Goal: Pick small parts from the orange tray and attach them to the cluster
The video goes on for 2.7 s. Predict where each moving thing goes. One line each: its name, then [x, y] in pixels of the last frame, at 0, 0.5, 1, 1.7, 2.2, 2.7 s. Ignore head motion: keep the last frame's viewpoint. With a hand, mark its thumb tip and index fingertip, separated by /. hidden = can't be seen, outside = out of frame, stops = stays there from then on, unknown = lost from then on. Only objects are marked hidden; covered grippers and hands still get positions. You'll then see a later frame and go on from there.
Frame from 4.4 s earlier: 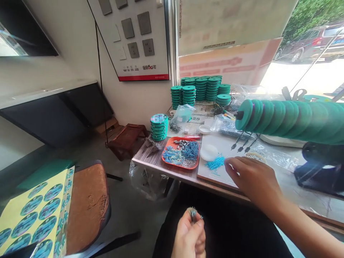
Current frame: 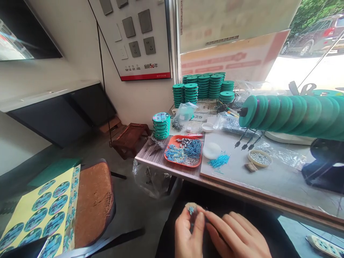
left hand: [203, 211]/[203, 216] [191, 201]/[192, 206] [200, 206]/[199, 217] [203, 208]/[198, 222] stops

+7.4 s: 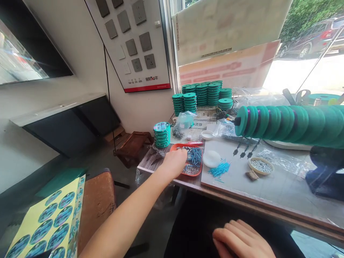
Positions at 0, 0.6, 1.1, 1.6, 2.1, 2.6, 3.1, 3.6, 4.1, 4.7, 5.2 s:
cluster of small blue parts on wires: hidden hidden [187, 211] [187, 212] [198, 227] [201, 224] [195, 215] [192, 205] [200, 211] [197, 215] [188, 212]
tiny silver metal part: hidden hidden [205, 221] [205, 221] [209, 225] [214, 226] [218, 226] [224, 230] [220, 230] hidden hidden
left hand: [187, 162]/[185, 156] [188, 176]/[187, 172] [205, 226]/[199, 212] [205, 226]/[199, 213] [204, 229]/[207, 220] [213, 235]/[210, 214] [213, 223]/[205, 209] [206, 214]/[204, 208] [218, 218]/[212, 222] [213, 228]/[208, 237] unknown

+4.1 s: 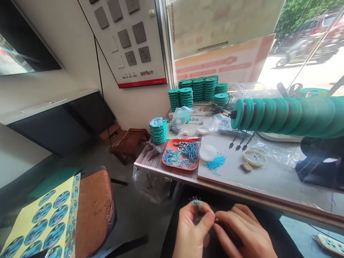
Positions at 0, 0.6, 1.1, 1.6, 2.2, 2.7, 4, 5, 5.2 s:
cluster of small blue parts on wires: [196, 204] [194, 208] [185, 205] [177, 203] [189, 208] [193, 211] [193, 214] [192, 209] [193, 210]
left hand: [214, 209]/[208, 213] [209, 219]/[205, 228] unknown
right hand: [219, 222]/[216, 221] [230, 223]/[217, 224] [267, 135]/[264, 135] [212, 227]/[200, 215] [223, 225]/[217, 227] [220, 227]/[216, 232] [217, 224]/[212, 220] unknown

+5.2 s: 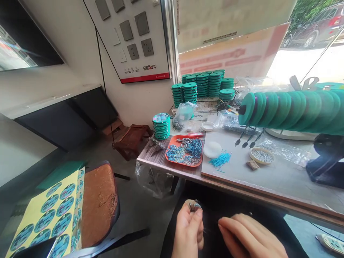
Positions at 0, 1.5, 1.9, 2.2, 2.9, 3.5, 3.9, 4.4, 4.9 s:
cluster of small blue parts on wires: [195, 206] [200, 210] [202, 211] [201, 211] [193, 205] [199, 205] [199, 207] [203, 210] [198, 210]
left hand: [201, 204]/[199, 216] [208, 212]/[203, 220] [210, 213]/[207, 220] [209, 213]/[204, 220] [200, 203]/[203, 216] [204, 205]/[201, 215] [206, 206]/[202, 217] [210, 210]/[206, 220] [212, 213]/[207, 219]

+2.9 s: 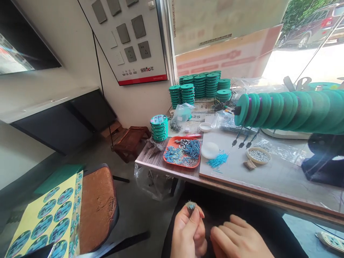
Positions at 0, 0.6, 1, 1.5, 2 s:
cluster of small blue parts on wires: [191, 207] [197, 207] [198, 209] [202, 212] [196, 213]
left hand: [198, 205]/[202, 218] [202, 207]/[200, 217] [204, 208]/[201, 219] [208, 212]/[204, 222] [210, 215]/[205, 222]
right hand: [217, 227]/[223, 249] [222, 224]/[215, 228] [218, 225]/[213, 232] [220, 218]/[215, 222] [220, 219]/[215, 223]

